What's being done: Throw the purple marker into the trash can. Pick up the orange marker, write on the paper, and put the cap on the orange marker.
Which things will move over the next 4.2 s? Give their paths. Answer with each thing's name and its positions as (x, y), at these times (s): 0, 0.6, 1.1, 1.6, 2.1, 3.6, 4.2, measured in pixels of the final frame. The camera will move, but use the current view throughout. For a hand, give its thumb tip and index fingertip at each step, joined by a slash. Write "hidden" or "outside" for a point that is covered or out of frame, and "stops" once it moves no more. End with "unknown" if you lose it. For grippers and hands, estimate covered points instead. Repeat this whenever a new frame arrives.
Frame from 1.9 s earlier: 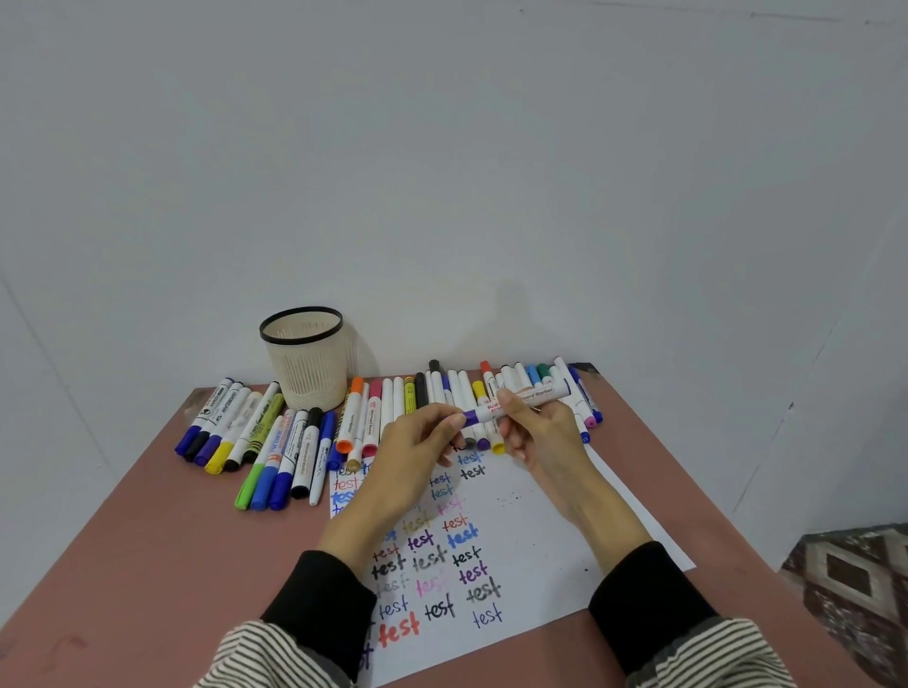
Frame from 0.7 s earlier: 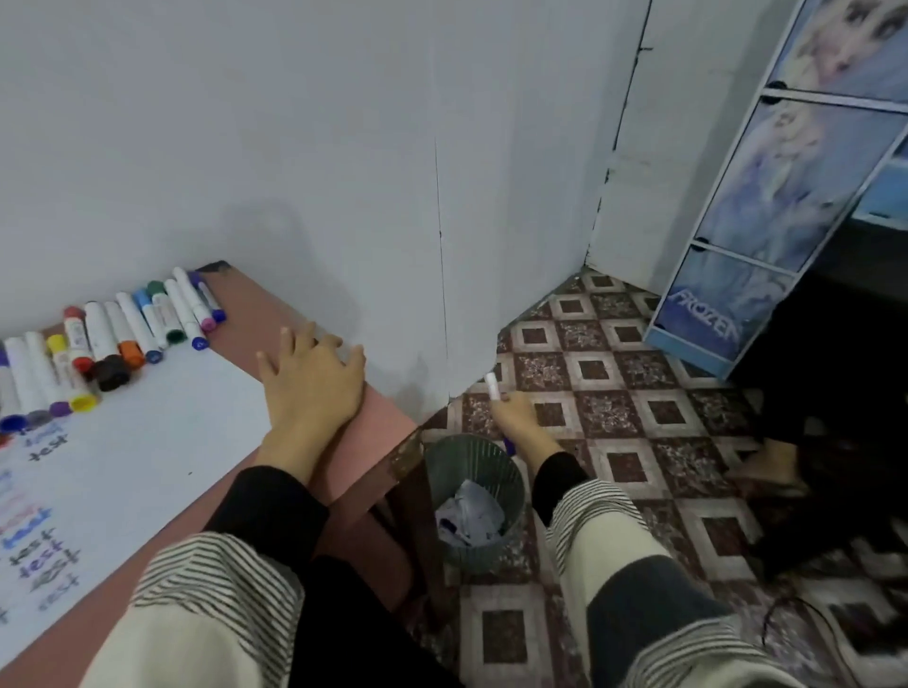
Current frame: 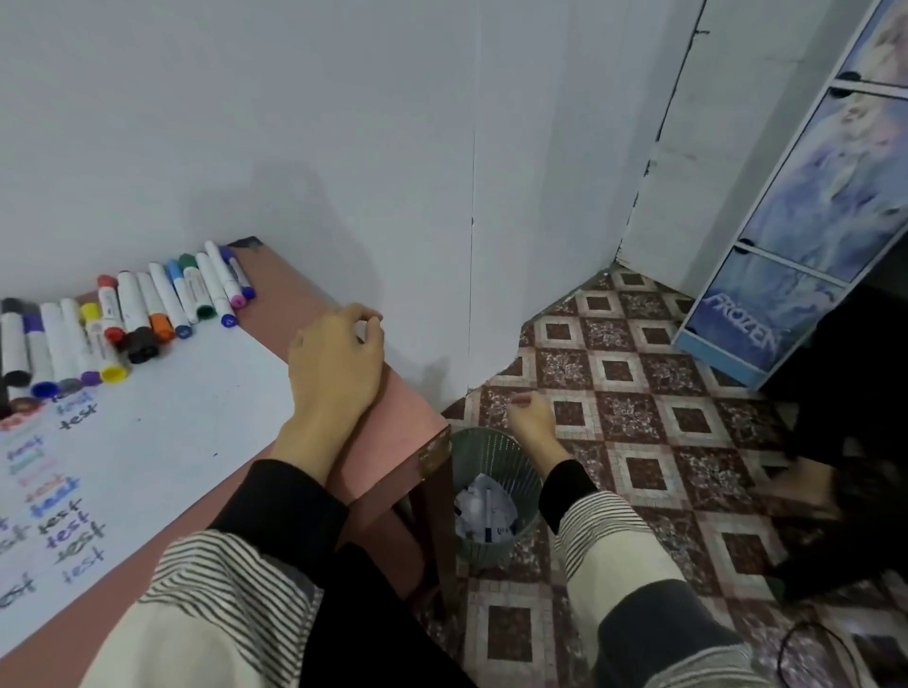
orange marker with white barrel: outside outside outside outside outside outside (62, 374)
left hand: (367, 315)/(377, 314) outside/(20, 350) outside outside outside outside (15, 397)/(11, 422)
right hand: (513, 408)/(510, 399) (202, 279)/(193, 269) (148, 302)/(143, 292) (146, 293)/(148, 290) (120, 299)/(123, 296) outside (60, 236)/(93, 301)

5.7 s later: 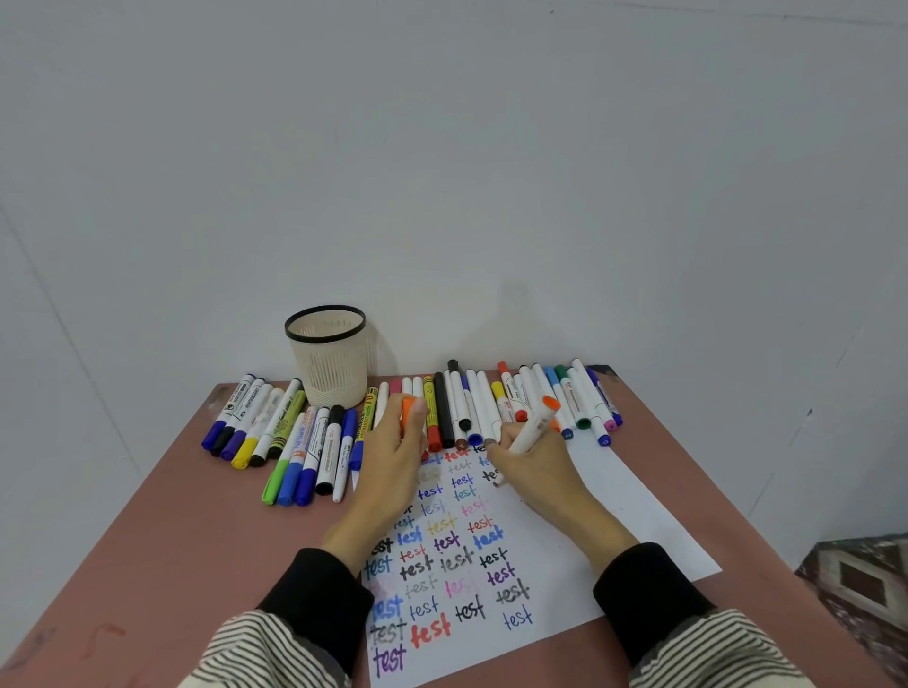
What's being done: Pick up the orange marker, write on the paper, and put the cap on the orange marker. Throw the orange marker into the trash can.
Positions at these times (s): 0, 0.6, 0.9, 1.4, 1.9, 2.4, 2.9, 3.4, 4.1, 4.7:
orange marker with white barrel: (528, 434) (529, 433) (526, 433) (530, 432) (535, 429) (573, 411) (549, 414) (531, 417) (551, 405) outside
orange marker cap: (409, 409) (409, 413) (409, 413) (412, 416) (410, 415) (430, 410) (452, 420) (466, 432) hidden hidden
left hand: (419, 395)/(428, 416) (419, 397)/(425, 420) (421, 399)/(426, 421) (425, 401)/(428, 424) (426, 402)/(429, 424) (424, 404)/(444, 389) (451, 424)/(454, 409) (461, 427)/(472, 431) (434, 411)/(449, 418) (722, 490)/(729, 482)
right hand: (491, 447)/(514, 460) (494, 447)/(517, 460) (493, 449)/(516, 461) (496, 447)/(520, 460) (495, 436)/(519, 455) (542, 381)/(534, 418) (504, 408)/(505, 410) (490, 415)/(499, 420) (538, 391)/(527, 406) (885, 464)/(878, 478)

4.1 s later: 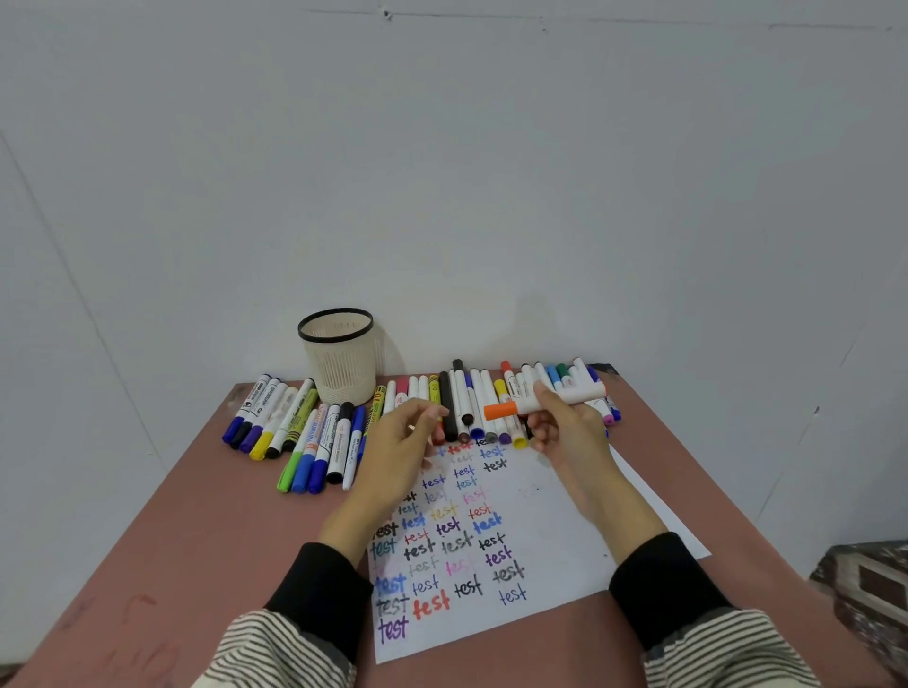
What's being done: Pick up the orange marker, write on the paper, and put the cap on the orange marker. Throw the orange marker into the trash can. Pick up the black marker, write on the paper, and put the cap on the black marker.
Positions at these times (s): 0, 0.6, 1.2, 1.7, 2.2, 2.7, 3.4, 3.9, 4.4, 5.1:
orange marker with white barrel: (546, 399) (891, 466) outside hidden hidden hidden hidden hidden hidden hidden
white paper with test writing: (522, 528) (522, 528) (522, 528) (522, 528) (519, 486) (492, 489) (502, 522) (507, 514) stops
thin white pen with blue cap: (355, 447) (355, 447) (355, 447) (355, 447) (355, 447) (355, 447) (355, 447) (355, 447) (355, 447) (362, 530)
left hand: (436, 405)/(450, 412) (711, 479)/(719, 472) (753, 510)/(726, 480) (754, 507)/(734, 491) (590, 441)/(600, 427) (536, 430)/(541, 410) (322, 416)/(331, 405) (341, 444)/(336, 454) (372, 463)/(347, 477) (403, 464)/(375, 486)
right hand: (534, 385)/(524, 400) (871, 453)/(864, 467) outside outside (719, 420)/(704, 424) (585, 446)/(590, 442) (435, 475)/(443, 452) (408, 486)/(422, 454) (407, 488)/(422, 455) (460, 465)/(449, 446)

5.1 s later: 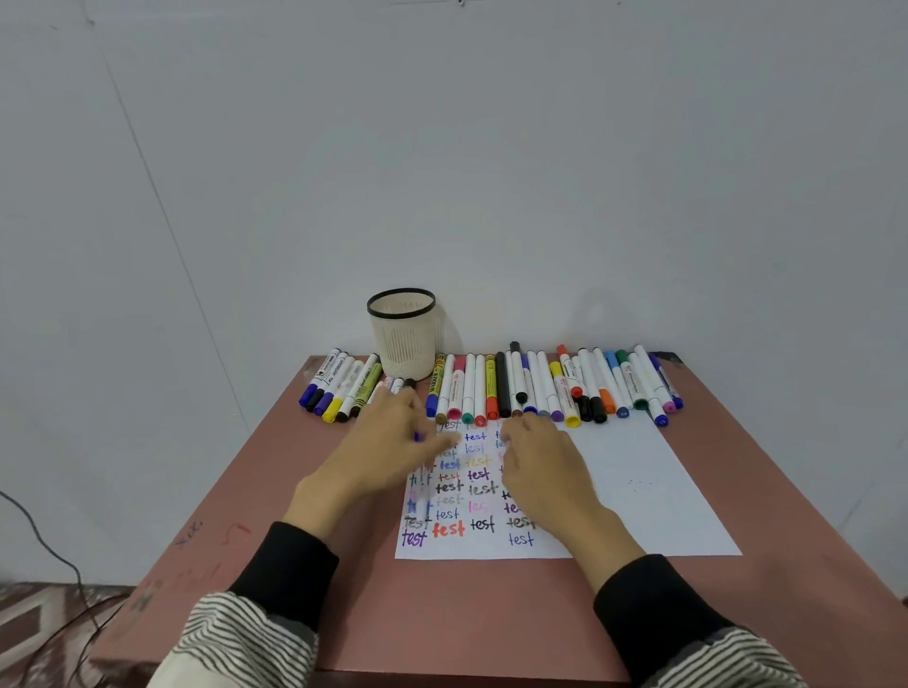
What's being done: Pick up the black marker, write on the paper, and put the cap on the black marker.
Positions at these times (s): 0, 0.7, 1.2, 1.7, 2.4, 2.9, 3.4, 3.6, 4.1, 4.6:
black marker with white barrel: (518, 372) (518, 372) (518, 372) (518, 372) (504, 352) (514, 356) (544, 395) (566, 407) (566, 412) (552, 380)
thin white pen with blue cap: (421, 489) (437, 502) stops
left hand: (460, 432)/(434, 450) (518, 408)/(496, 371) (512, 410)/(494, 374) (492, 398)/(483, 371) (489, 383)/(478, 359) (483, 360)/(466, 347) (530, 403)/(514, 411) (562, 414)/(537, 423) (570, 425)/(528, 452) (525, 397)/(499, 406)
right hand: (514, 438)/(504, 420) (591, 410)/(641, 386) (656, 374)/(677, 373) (512, 377)/(537, 372) (556, 348)/(544, 362) (561, 344)/(551, 379) (595, 336)/(590, 345) (629, 326)/(625, 355) (632, 310)/(626, 348) (555, 336)/(515, 350)

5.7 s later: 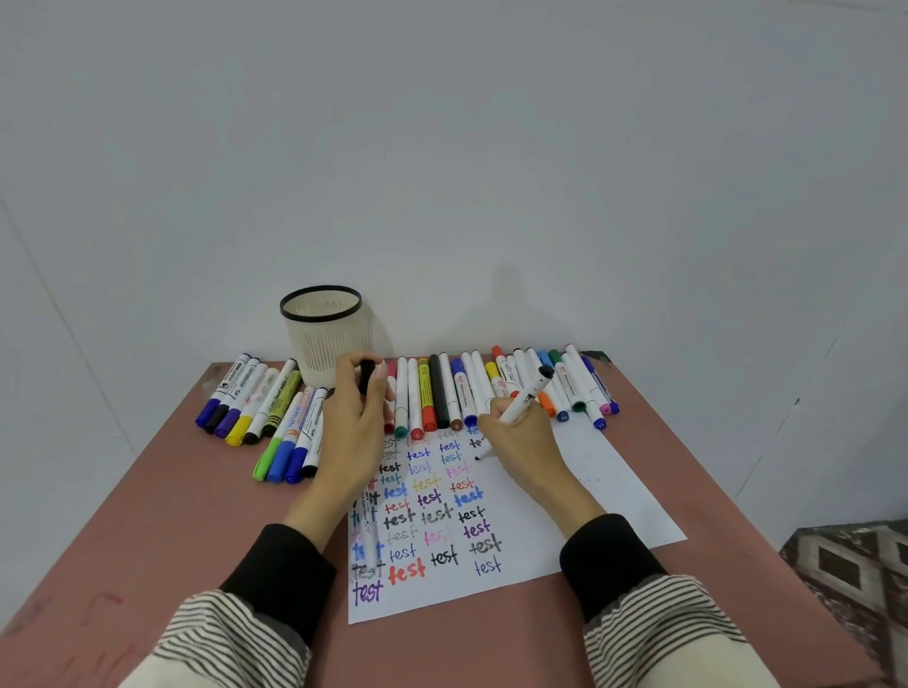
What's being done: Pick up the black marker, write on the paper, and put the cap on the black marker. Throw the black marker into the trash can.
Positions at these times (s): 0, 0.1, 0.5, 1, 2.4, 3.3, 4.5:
black marker with white barrel: (518, 407) (517, 409) (520, 408) (523, 404) (506, 390) (622, 381) hidden
black marker cap: (366, 376) (367, 376) (367, 377) (366, 378) (437, 398) hidden hidden
left hand: (379, 363)/(382, 359) (379, 363)/(382, 359) (380, 364)/(383, 360) (382, 365)/(383, 361) (438, 400)/(444, 389) (496, 382)/(505, 383) (722, 477)/(697, 459)
right hand: (481, 418)/(502, 428) (479, 415)/(501, 429) (481, 411)/(504, 426) (490, 411)/(509, 424) (476, 387)/(476, 392) (605, 368)/(603, 372) (821, 676)/(803, 676)

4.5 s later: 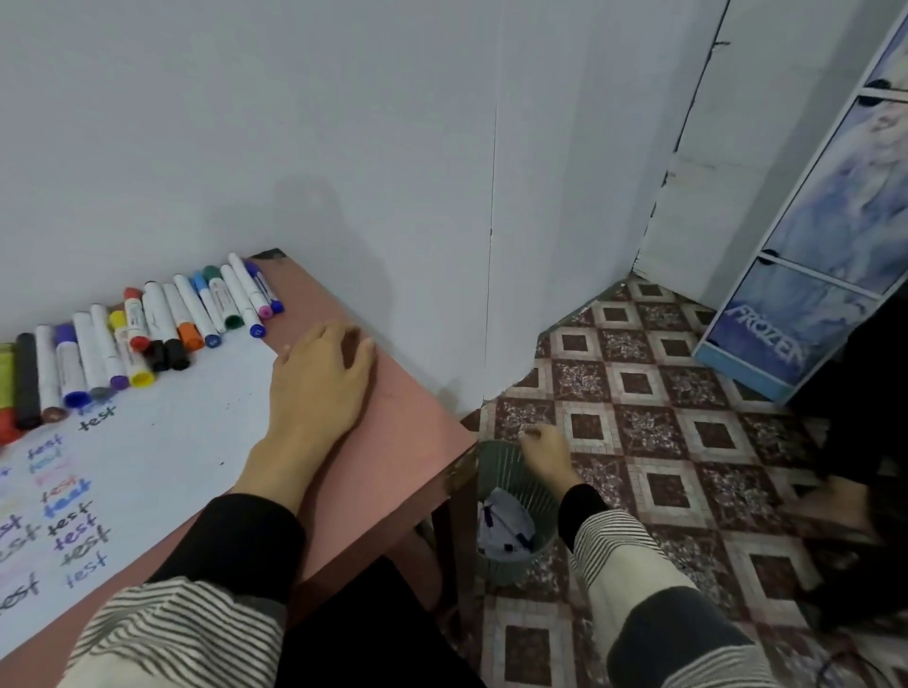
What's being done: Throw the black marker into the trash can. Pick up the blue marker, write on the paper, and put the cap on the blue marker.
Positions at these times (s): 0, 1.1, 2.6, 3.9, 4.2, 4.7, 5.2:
slim blue marker: (264, 287) (264, 287) (65, 401) (152, 370) (158, 375) (162, 374) (168, 369)
left hand: (366, 335)/(355, 326) (63, 381)/(54, 358) outside outside outside outside outside
right hand: (522, 439)/(513, 445) (252, 288)/(283, 282) (1, 407)/(43, 397) (51, 385)/(90, 400) (76, 392)/(98, 403) (87, 387)/(103, 396) (91, 384)/(108, 391)

